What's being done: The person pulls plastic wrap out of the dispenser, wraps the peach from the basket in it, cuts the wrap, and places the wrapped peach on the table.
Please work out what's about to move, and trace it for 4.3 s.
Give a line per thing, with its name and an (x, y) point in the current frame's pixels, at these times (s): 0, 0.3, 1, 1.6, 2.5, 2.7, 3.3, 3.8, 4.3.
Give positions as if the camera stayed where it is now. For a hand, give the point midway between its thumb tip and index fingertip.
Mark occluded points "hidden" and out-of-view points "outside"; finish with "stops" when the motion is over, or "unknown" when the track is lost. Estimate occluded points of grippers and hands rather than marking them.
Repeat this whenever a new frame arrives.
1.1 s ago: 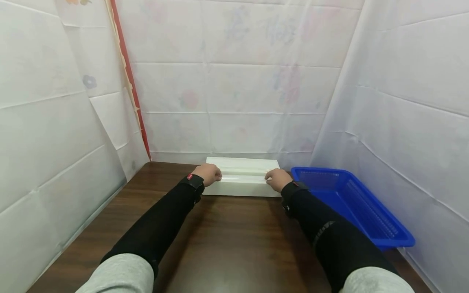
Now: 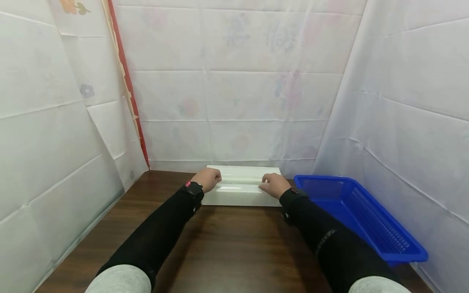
clear plastic wrap sheet: hidden hidden (241, 178) (245, 176) (244, 173) (244, 172) (245, 170) (246, 166) (245, 163)
left hand: (214, 181) (215, 178) (214, 174) (213, 176) (210, 168) (210, 165) (208, 161) (208, 155) (206, 150)
right hand: (256, 186) (255, 186) (258, 185) (268, 182) (267, 171) (268, 168) (270, 163) (272, 158) (273, 153)

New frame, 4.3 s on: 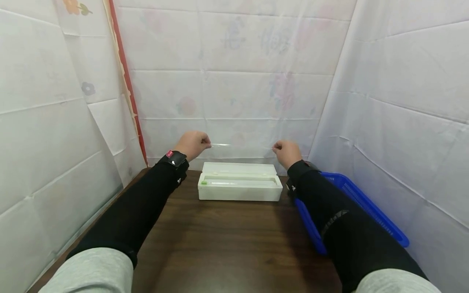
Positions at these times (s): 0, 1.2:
left hand: (204, 147) (202, 135)
right hand: (267, 150) (270, 139)

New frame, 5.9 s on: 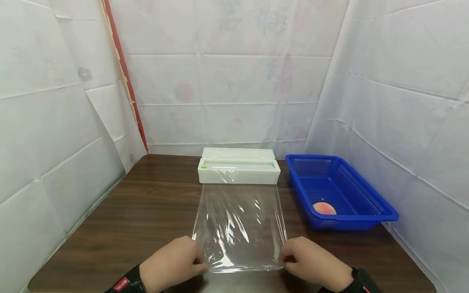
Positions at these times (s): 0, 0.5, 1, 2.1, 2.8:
left hand: (193, 274) (197, 283) (193, 289) (198, 283) (221, 232)
right hand: (279, 269) (280, 279) (277, 283) (274, 284) (292, 202)

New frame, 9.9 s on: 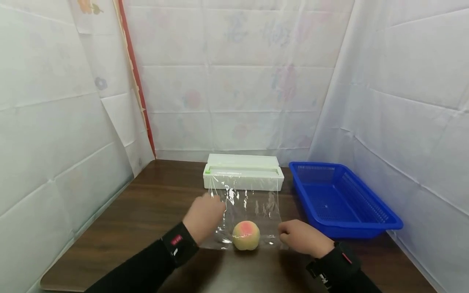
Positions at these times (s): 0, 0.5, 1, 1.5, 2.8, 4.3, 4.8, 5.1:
clear plastic wrap sheet: (245, 216) (247, 214) (244, 212) (241, 211) (243, 201) (243, 205) stops
yellow-pink peach: (246, 235) (246, 235) (246, 233) (244, 231) (246, 219) (244, 210) stops
right hand: (278, 240) (277, 234) (268, 213) (243, 234) (240, 223) (239, 206) (237, 201) (237, 200)

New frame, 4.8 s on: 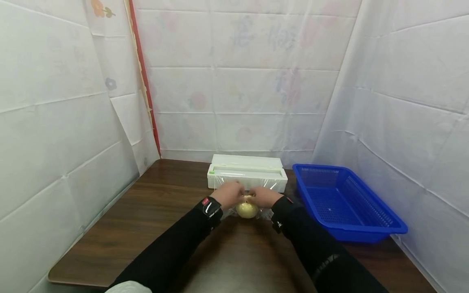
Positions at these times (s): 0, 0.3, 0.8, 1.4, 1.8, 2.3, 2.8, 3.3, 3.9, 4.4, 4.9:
clear plastic wrap sheet: (247, 203) (250, 202) (249, 199) (245, 200) (245, 197) (247, 194) (246, 193) (246, 191) stops
yellow-pink peach: (247, 208) (249, 207) (248, 203) (244, 202) (245, 199) (247, 195) (246, 194) (246, 193) stops
left hand: (239, 200) (241, 207) (236, 205) (240, 199) (239, 194) (240, 199) (235, 198) (238, 194) (238, 195) (237, 193) (238, 190)
right hand: (240, 201) (240, 199) (250, 193) (239, 201) (239, 200) (240, 197) (241, 198) (240, 193) (240, 187) (240, 185) (243, 184)

